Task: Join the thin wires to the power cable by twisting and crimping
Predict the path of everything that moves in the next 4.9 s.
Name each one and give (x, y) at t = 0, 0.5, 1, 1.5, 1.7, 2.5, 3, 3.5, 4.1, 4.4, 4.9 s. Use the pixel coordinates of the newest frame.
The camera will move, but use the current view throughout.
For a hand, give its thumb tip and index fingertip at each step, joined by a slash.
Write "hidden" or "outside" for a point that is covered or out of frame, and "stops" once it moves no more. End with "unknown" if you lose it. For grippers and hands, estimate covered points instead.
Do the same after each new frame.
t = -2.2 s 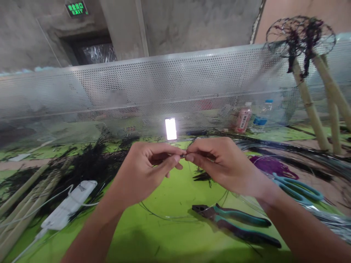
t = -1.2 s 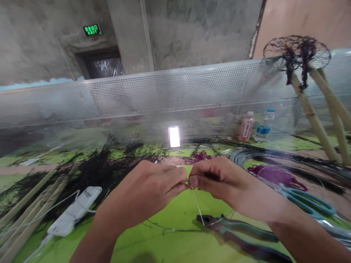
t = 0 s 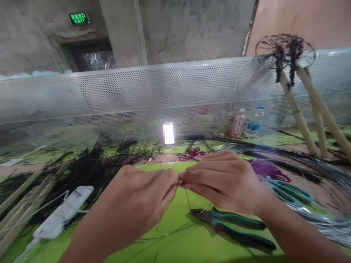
silver wire hoop: (173, 208) (177, 215) (179, 208) (178, 194) (178, 167) (180, 198) (177, 152) (176, 188) (176, 185) (182, 187) (180, 187)
thin binding wire: (187, 197) (186, 146) (194, 142) (196, 139) (190, 160) (176, 157) (189, 135) (183, 195) (179, 158) (184, 135) (178, 154)
left hand: (172, 182)/(169, 192) (172, 171)/(175, 168) (173, 168)/(180, 163) (176, 171)/(179, 168) (171, 168)/(171, 165) (167, 146)/(175, 155) (166, 151)/(166, 166) (173, 160)/(169, 175) (179, 164)/(178, 171) (181, 166)/(179, 177) (178, 162)/(178, 172)
right hand: (185, 183)/(183, 183) (183, 167)/(191, 178) (190, 166)/(194, 170) (191, 166)/(192, 171) (195, 161)/(194, 165) (190, 170)/(178, 163) (213, 128)/(206, 127) (181, 168)/(174, 165) (183, 157)/(184, 165) (186, 157)/(185, 163) (185, 161)/(183, 160)

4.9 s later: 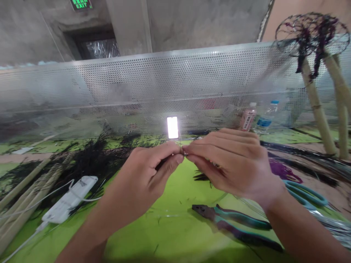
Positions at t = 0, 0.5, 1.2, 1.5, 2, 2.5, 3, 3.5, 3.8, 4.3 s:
silver wire hoop: (184, 184) (176, 179) (190, 177) (186, 174) (185, 179) (179, 175) (189, 194) (186, 185) (187, 189) (181, 181)
thin binding wire: (183, 149) (181, 167) (192, 139) (189, 131) (184, 156) (182, 170) (193, 146) (182, 151) (186, 158) (182, 163)
left hand: (182, 157)/(181, 167) (177, 154)/(172, 167) (186, 163)/(191, 171) (182, 160)/(185, 168) (184, 165)/(185, 174) (178, 159)/(177, 175) (189, 168)/(191, 179) (183, 162)/(179, 174) (185, 166)/(191, 170) (179, 157)/(175, 171)
right hand: (190, 157)/(187, 155) (187, 158)/(181, 155) (186, 155)/(193, 172) (199, 156)/(192, 150) (194, 163)/(190, 165) (189, 161)/(180, 156) (186, 162)/(194, 177) (195, 164)/(190, 159) (193, 165)/(191, 163) (191, 162)/(183, 154)

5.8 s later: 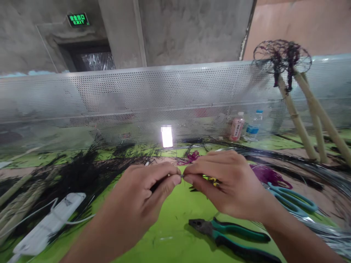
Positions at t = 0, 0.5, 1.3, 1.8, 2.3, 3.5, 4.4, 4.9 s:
silver wire hoop: (183, 205) (179, 204) (179, 212) (184, 220) (174, 212) (186, 230) (185, 204) (171, 189)
thin binding wire: (183, 175) (185, 188) (177, 169) (184, 178) (182, 197) (181, 177) (180, 173) (166, 169)
left hand: (179, 178)/(179, 189) (178, 173)/(177, 186) (176, 176)/(170, 193) (184, 191)/(180, 206) (169, 183)/(171, 195) (181, 196)/(171, 219) (179, 192)/(178, 204) unknown
right hand: (186, 176)/(187, 183) (187, 177)/(181, 171) (187, 181)/(181, 176) (190, 189)/(197, 206) (182, 190)/(177, 181) (187, 208)/(193, 224) (178, 180)/(184, 190) (193, 189)/(176, 181)

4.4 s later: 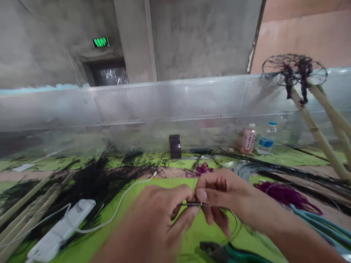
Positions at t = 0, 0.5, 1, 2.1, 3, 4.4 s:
silver wire hoop: (200, 223) (188, 206) (192, 205) (201, 221) (205, 236) (184, 196)
thin binding wire: (195, 188) (183, 185) (193, 200) (198, 185) (210, 241) hidden
right hand: (194, 197)/(199, 207) (211, 209)/(193, 197) (194, 206)/(197, 212) (195, 195)/(204, 210) (211, 219)/(204, 217) outside

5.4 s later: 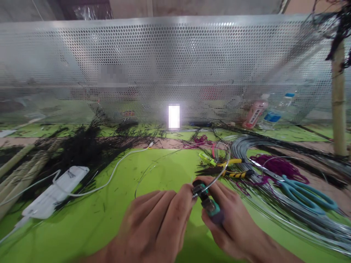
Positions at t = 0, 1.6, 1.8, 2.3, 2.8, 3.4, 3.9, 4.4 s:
silver wire hoop: (184, 172) (188, 174) (183, 171) (173, 157) (179, 158) (188, 168) (193, 170) (191, 168)
thin binding wire: hidden (198, 183) (192, 169) (186, 161) (196, 176) (197, 184) (198, 191) (202, 184)
left hand: (187, 205)/(189, 190) (190, 210)/(201, 191) (192, 201)/(195, 185) (186, 192)/(188, 177) (186, 192)/(193, 177) (189, 195)/(205, 193) (193, 196)/(199, 192) (192, 192)/(202, 197)
right hand: (209, 211)/(195, 189) (208, 204)/(202, 197) (207, 206)/(203, 203) (206, 222)/(197, 211) (209, 212)/(203, 207) (212, 211)/(207, 208) (214, 216)/(211, 216) (215, 216)/(207, 210)

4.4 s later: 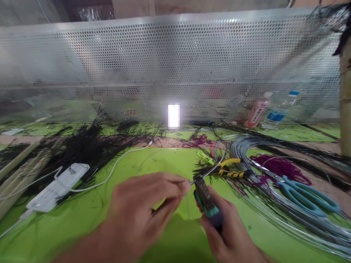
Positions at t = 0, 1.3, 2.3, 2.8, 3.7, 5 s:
silver wire hoop: (184, 167) (187, 166) (185, 166) (178, 170) stops
thin binding wire: (190, 183) hidden (190, 182) (187, 197) (176, 181) (181, 183)
green and black pliers: (208, 205) (209, 207) (207, 206) (206, 209) (202, 208) (199, 207)
left hand: (180, 190)/(189, 195) (188, 212)/(197, 196) (184, 193)/(190, 190) (195, 194)/(188, 197) (184, 182)/(170, 157) (174, 200)/(183, 193)
right hand: (207, 215)/(199, 208) (210, 223)/(202, 216) (207, 217)/(198, 206) (208, 221)/(202, 219) (207, 224)/(193, 204) (203, 223)/(193, 198)

